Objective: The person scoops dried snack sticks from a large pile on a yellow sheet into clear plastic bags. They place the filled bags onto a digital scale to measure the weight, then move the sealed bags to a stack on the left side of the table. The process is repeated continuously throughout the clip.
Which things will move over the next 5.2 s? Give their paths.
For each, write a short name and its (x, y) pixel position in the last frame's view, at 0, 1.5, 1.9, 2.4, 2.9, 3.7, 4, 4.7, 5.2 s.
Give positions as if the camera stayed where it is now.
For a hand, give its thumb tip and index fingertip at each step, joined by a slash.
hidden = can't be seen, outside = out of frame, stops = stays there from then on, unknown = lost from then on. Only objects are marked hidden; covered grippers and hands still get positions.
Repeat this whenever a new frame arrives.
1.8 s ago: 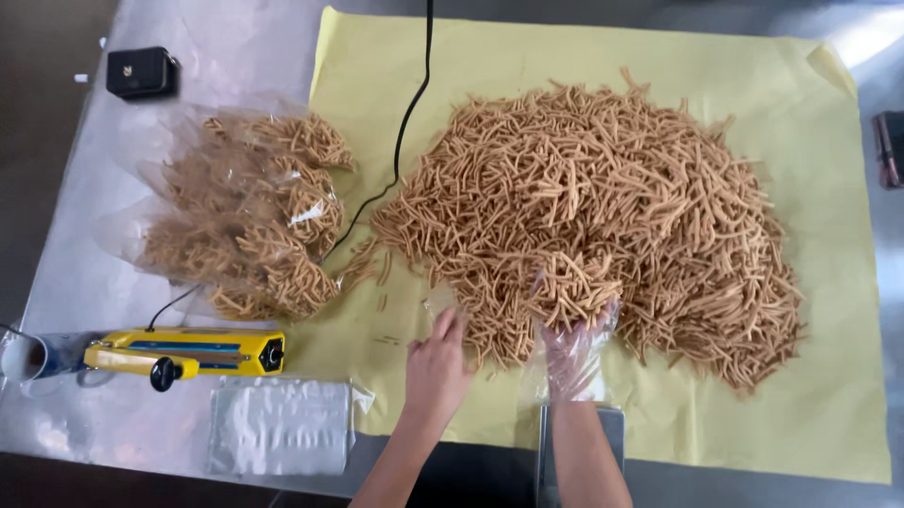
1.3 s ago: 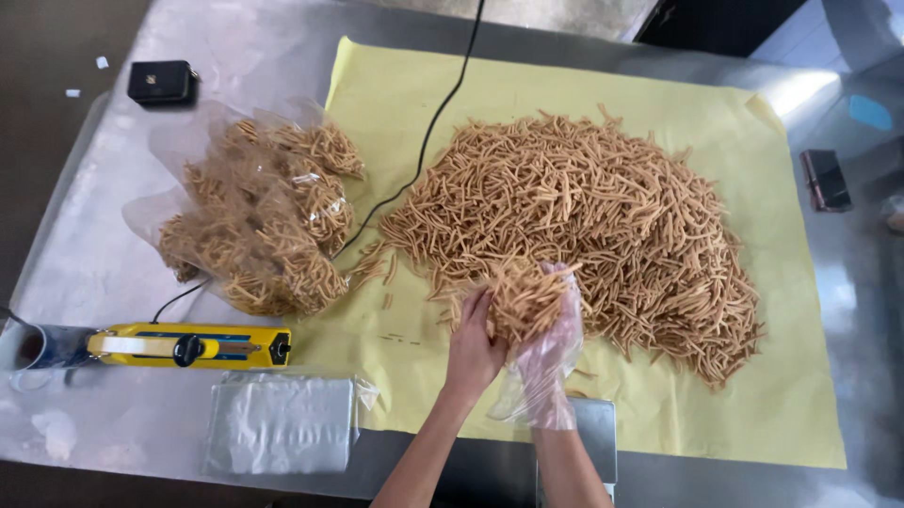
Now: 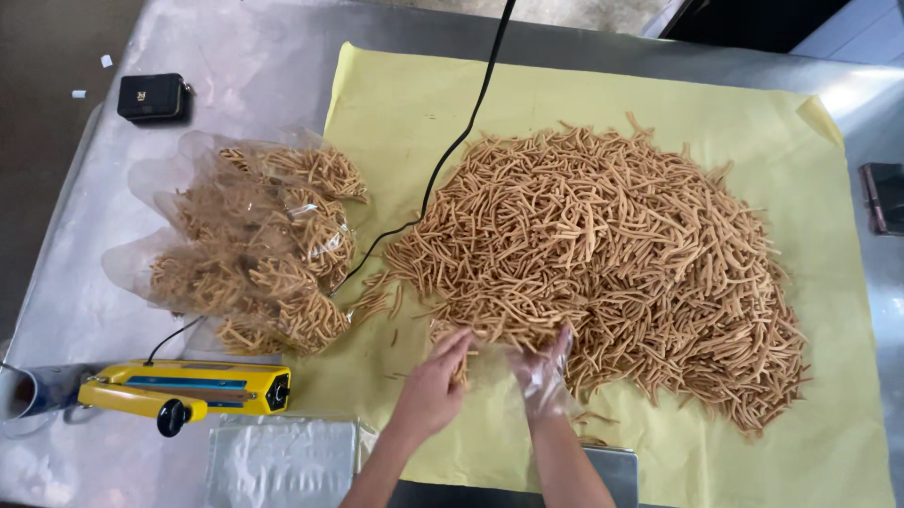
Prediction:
clear plastic snack bag: (469, 358) (484, 385) (499, 371) (505, 362) (503, 397) outside outside outside outside
handful of snack sticks: hidden (567, 345) (581, 322) (552, 369) hidden hidden hidden hidden hidden
left hand: (452, 384)/(469, 332) (461, 407)/(474, 368) (485, 388)/(499, 346) (503, 377)/(504, 334) (486, 420)/(487, 364) outside outside outside outside
right hand: (558, 324)/(533, 311) (590, 331)/(565, 330) (614, 319)/(588, 305) (597, 371)/(589, 344) (597, 296)/(593, 291) outside outside outside outside

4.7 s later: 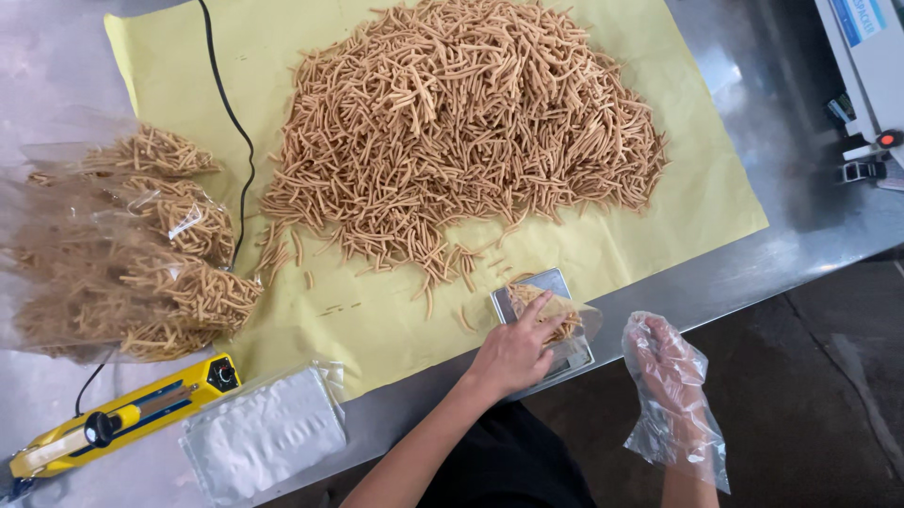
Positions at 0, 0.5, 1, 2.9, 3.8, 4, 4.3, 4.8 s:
clear plastic snack bag: (551, 315) (525, 308) stops
left hand: (547, 354)/(560, 317) (499, 357)/(503, 326) (488, 356)/(483, 319) (445, 336)/(436, 304) (423, 343)/(418, 316) (425, 378)/(423, 358) (427, 403)/(425, 395) (431, 383)/(423, 349)
right hand: (635, 338)/(642, 322) (673, 328)/(661, 310) (517, 318)/(512, 299) (539, 296)/(535, 270) (570, 220)/(583, 175) (645, 248)/(619, 206) (726, 314)/(647, 241) (558, 310)/(549, 290)

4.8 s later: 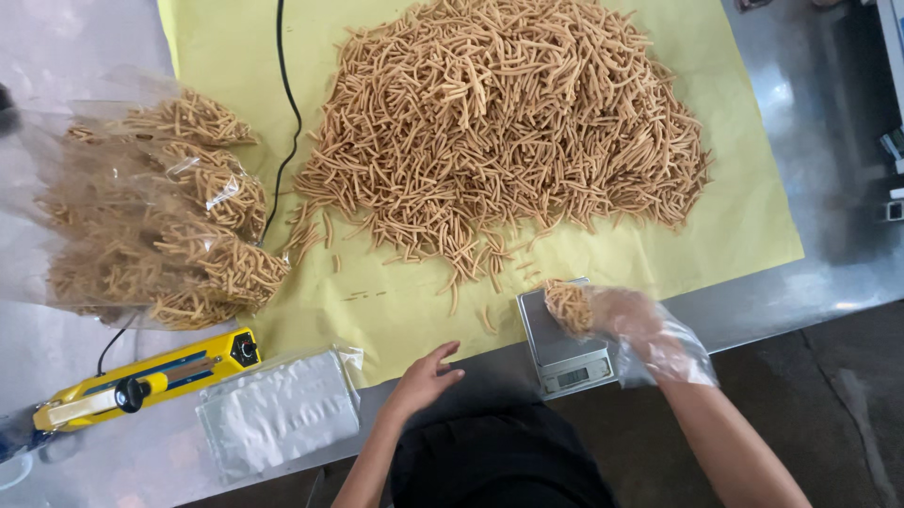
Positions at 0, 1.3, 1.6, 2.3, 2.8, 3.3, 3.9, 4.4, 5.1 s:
clear plastic snack bag: (573, 306) (573, 306) (573, 306) (573, 306) (573, 318) (583, 317) (599, 318) (592, 305) (365, 310)
left hand: (461, 375)/(453, 339) (461, 385)/(458, 364) (456, 395)/(452, 392) (530, 336)/(530, 319) (564, 322)/(569, 309) (502, 343)/(506, 330) (596, 319)/(592, 314) (612, 316)/(612, 313) (364, 323)/(366, 284)
right hand: (597, 316)/(587, 294) (693, 230)/(644, 197) (709, 272)/(689, 261) (722, 329)/(697, 312) (590, 318)/(586, 304) (653, 300)/(650, 276) (701, 334)/(704, 322) (716, 340)/(722, 333) (625, 287)/(628, 273)

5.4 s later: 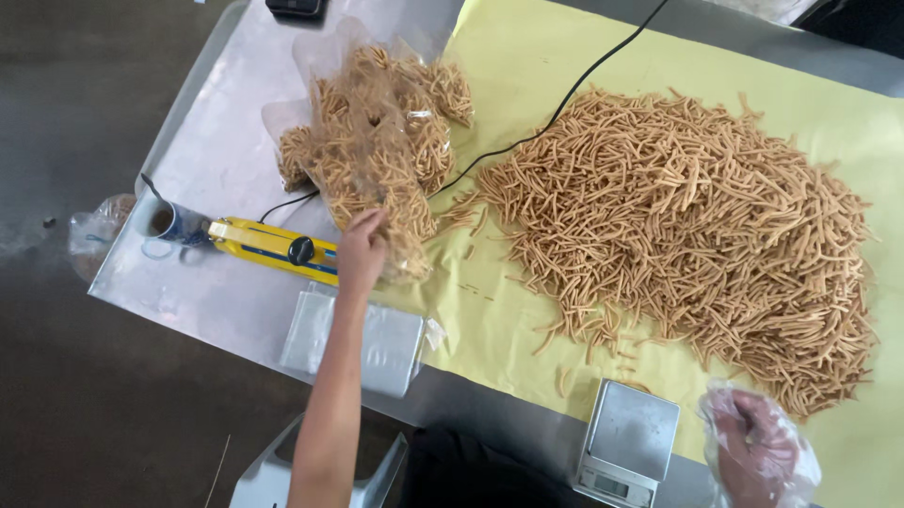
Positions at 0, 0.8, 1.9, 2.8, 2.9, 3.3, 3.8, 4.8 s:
clear plastic snack bag: hidden hidden hidden (343, 307) (344, 301) (384, 292) (408, 271) (108, 303)
left hand: (377, 240)/(384, 213) (412, 360)/(406, 355) (360, 363)/(364, 359) (347, 308)/(346, 297) (343, 313)/(348, 298) (374, 309)/(381, 296) (413, 302)/(422, 271) (325, 373)/(334, 350)
right hand: (723, 415)/(726, 403) (574, 303)/(579, 297) (502, 201)/(486, 179) (474, 268)/(480, 231) (457, 270)/(460, 236) (518, 235)/(518, 219) (528, 336)/(511, 323) (597, 333)/(574, 329)

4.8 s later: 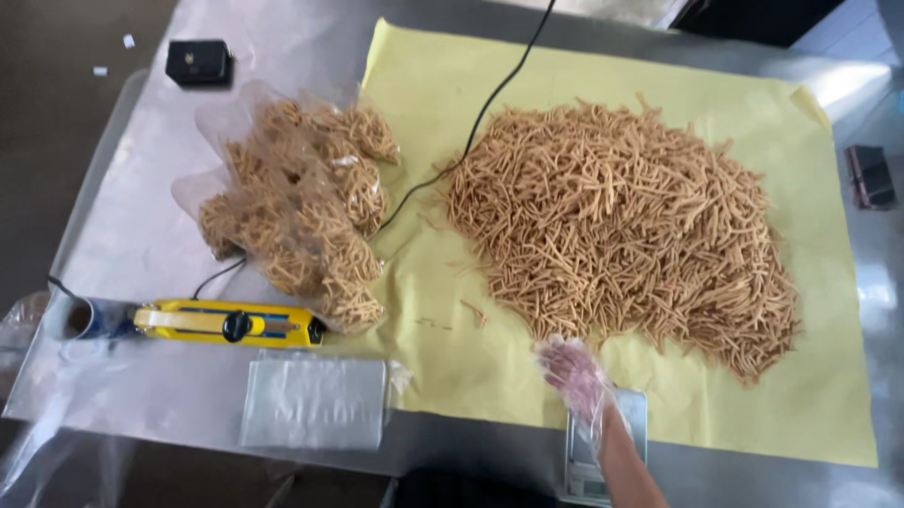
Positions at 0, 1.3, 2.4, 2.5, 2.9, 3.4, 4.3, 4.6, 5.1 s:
clear plastic snack bag: (35, 444) (494, 260) (528, 284) (533, 285) (537, 276) (515, 267) (532, 271) (524, 275) (531, 293)
handful of snack sticks: hidden (582, 271) (603, 288) (603, 281) hidden hidden hidden hidden hidden
handful of snack sticks: hidden hidden hidden hidden hidden hidden (613, 261) (582, 273) hidden
left hand: (305, 457)/(310, 428) (508, 293)/(511, 262) (556, 318)/(544, 263) (553, 319)/(544, 264) (537, 304)/(525, 247) (512, 298)/(504, 241) (539, 304)/(529, 252) (545, 306)/(528, 253) (528, 321)/(526, 273)
right hand: (571, 351)/(549, 349) (594, 266)/(572, 247) (674, 294)/(645, 257) (665, 290)/(638, 253) (631, 263)/(608, 242) (493, 327)/(470, 326) (646, 255)/(626, 245) (573, 271)/(581, 247) (667, 351)/(678, 348)

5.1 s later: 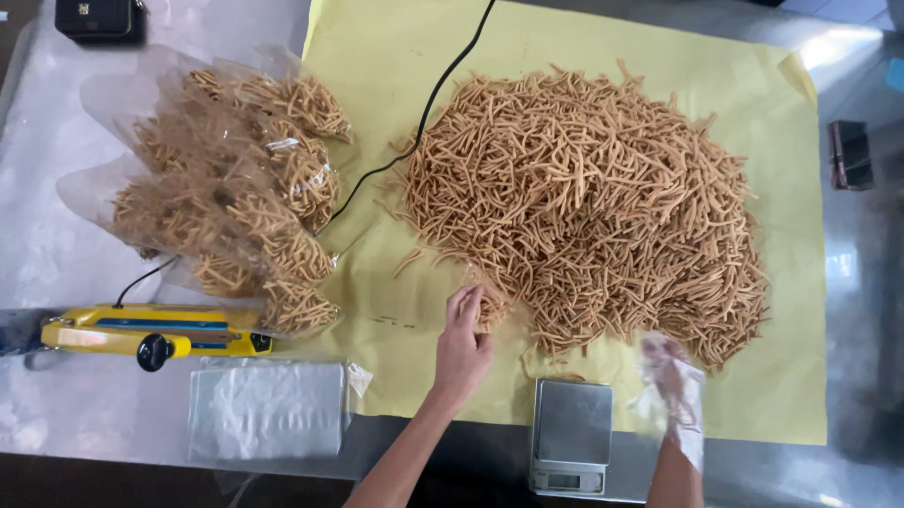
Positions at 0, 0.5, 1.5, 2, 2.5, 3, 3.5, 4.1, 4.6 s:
clear plastic snack bag: (489, 303) (502, 307) (518, 298) (500, 334) (483, 366) (637, 484) (668, 481) (662, 490) (595, 453)
left hand: (485, 333)/(483, 281) (484, 313)/(506, 289) (491, 311)/(509, 269) (484, 358)/(495, 311) (488, 391)/(496, 347) (612, 504)/(646, 455) (655, 505)/(684, 477) (650, 507)/(688, 489) (594, 481)/(617, 445)
right hand: (630, 345)/(641, 339) (585, 280)/(576, 284) (575, 327)/(574, 295) (628, 367)/(630, 340) (658, 429)/(662, 403) (701, 493)/(714, 473) outside/(735, 507) outside/(763, 501) (732, 503)/(741, 486)

